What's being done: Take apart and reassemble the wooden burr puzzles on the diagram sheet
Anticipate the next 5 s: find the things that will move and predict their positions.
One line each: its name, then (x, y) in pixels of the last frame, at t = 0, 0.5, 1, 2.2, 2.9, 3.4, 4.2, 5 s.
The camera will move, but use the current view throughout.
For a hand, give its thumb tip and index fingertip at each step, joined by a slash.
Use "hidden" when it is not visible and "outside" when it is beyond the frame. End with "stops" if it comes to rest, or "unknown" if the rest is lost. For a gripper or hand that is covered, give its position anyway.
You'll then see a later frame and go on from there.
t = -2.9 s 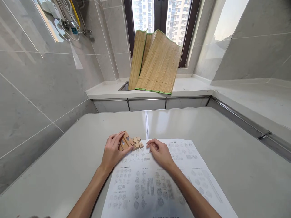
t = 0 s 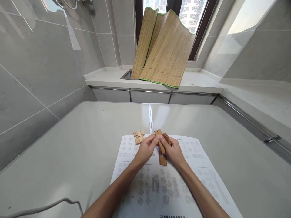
dark wooden slotted puzzle piece: (160, 140) (150, 132) (153, 131) (153, 133) (154, 133) stops
dark wooden notched puzzle piece: (167, 139) (162, 137) (157, 138) (160, 141) (160, 142) (159, 141) (152, 137) (154, 134)
left hand: (159, 136)/(160, 145) (148, 130)/(154, 134) (153, 133)/(158, 132) (152, 140)/(157, 128) (153, 140)/(158, 128) (154, 142)/(158, 129) (153, 141)/(159, 127) (154, 138)/(150, 124)
right hand: (160, 136)/(164, 146) (165, 132)/(160, 139) (160, 136)/(160, 141) (159, 138)/(160, 143) (159, 138)/(159, 144) (160, 138)/(159, 143) (158, 140)/(154, 142) (160, 138)/(155, 138)

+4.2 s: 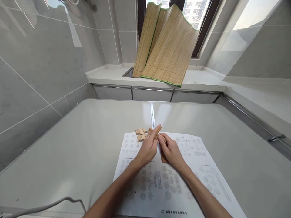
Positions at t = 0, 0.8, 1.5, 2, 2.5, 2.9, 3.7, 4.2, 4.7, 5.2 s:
dark wooden slotted puzzle piece: (157, 132) (157, 132) (156, 131) (161, 138) (166, 145) (161, 148) (165, 154) (167, 160) (201, 138) (199, 132)
dark wooden notched puzzle piece: (154, 134) (156, 131) (160, 140) (160, 148) (161, 155) (160, 160) (161, 167) (161, 175) (199, 145) (196, 137)
dark wooden notched puzzle piece: (164, 157) (164, 157) (164, 157) (165, 154) (181, 143) (171, 150) (164, 157) (163, 165) (199, 143) (198, 135)
left hand: (156, 138)/(161, 125) (157, 135)/(153, 121) (153, 127)/(154, 135) (158, 131)/(160, 143) (163, 136)/(159, 148) (166, 139)/(164, 151) (167, 142)/(173, 151) (171, 150)/(172, 159) (161, 134)/(174, 141) (167, 140)/(175, 145)
right hand: (160, 137)/(156, 139) (162, 135)/(157, 136) (167, 133)/(165, 133) (166, 155)/(170, 159) (186, 148)/(184, 143) (179, 152)/(178, 152) (169, 159)/(169, 158) (170, 170)/(171, 170) (208, 143)/(208, 144) (203, 147)/(207, 145)

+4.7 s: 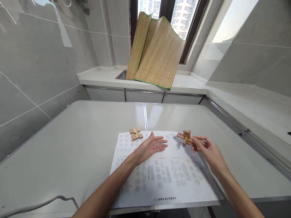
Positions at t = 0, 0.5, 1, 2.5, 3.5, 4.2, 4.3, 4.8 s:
dark wooden notched puzzle piece: (186, 140) (182, 135) stops
light wooden notched puzzle block: (133, 134) (133, 134) (133, 134) (160, 164) (150, 147) (155, 151) (154, 155) (153, 165)
light wooden notched puzzle block: (136, 133) (136, 133) (136, 133) (165, 165) (176, 151) (162, 149) (161, 154) (158, 166)
light wooden notched puzzle block: (140, 133) (140, 133) (140, 133) (175, 169) (166, 175) (166, 175) (166, 175) hidden
left hand: (153, 132)/(164, 138) (158, 137)/(165, 142) (162, 133)/(163, 137) (169, 185)/(171, 154) (157, 156)/(149, 144) (154, 155)/(160, 150) (154, 160)/(162, 151) (154, 173)/(164, 156)
right hand: (192, 138)/(193, 139) (189, 142)/(193, 140) (182, 165)/(178, 166) (177, 167)/(174, 166) (174, 155)/(174, 145) (161, 163)/(156, 142) (160, 167)/(154, 146) (155, 181)/(151, 160)

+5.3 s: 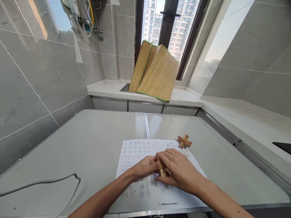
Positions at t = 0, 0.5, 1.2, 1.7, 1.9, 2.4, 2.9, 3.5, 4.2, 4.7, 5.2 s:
light wooden notched puzzle block: (157, 165) (154, 162) (157, 150) (161, 162) (160, 162) (161, 162) (161, 166) (158, 168) (158, 168) (160, 166) (162, 165)
light wooden notched puzzle block: (161, 168) (157, 162) (151, 150) (156, 158) (157, 155) (156, 156) (160, 158) (157, 162) (157, 162) (157, 159) (157, 156)
light wooden notched puzzle block: hidden hidden (166, 173) (176, 165) (176, 165) (170, 163) (166, 163) (161, 163) (161, 163) (161, 159) (161, 157)
left hand: (162, 164)/(166, 170) (162, 158)/(156, 168) (154, 147)/(156, 153) (158, 152)/(162, 161) (159, 154)/(160, 160) (159, 152)/(158, 160) (161, 156)/(166, 158) (159, 155)/(165, 158) (157, 153)/(163, 161) (158, 155)/(162, 158) (168, 174)/(165, 157)
right hand: (158, 179)/(158, 165) (154, 166)/(154, 151) (166, 182)/(164, 166) (173, 173)/(173, 158) (172, 174)/(176, 161) (170, 163)/(167, 159) (171, 166)/(164, 159) (166, 164)/(156, 158) (164, 164)/(155, 159) (164, 161)/(158, 156) (165, 160)/(162, 154)

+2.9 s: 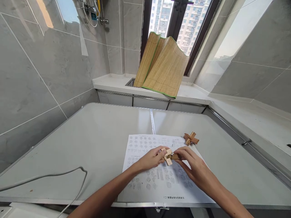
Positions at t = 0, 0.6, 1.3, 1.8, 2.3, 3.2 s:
light wooden notched puzzle block: (175, 157) (169, 157) (169, 157) (169, 153) (169, 151) (171, 155)
left hand: (169, 150)/(173, 153) (166, 149)/(171, 153) (164, 148)/(169, 155) (165, 150)/(168, 152) (175, 168)/(171, 152) (175, 171)/(172, 149)
right hand: (178, 160)/(172, 154) (173, 158)/(163, 152) (172, 158)/(162, 152) (171, 155)/(165, 150) (173, 154)/(170, 148) (174, 153)/(172, 161)

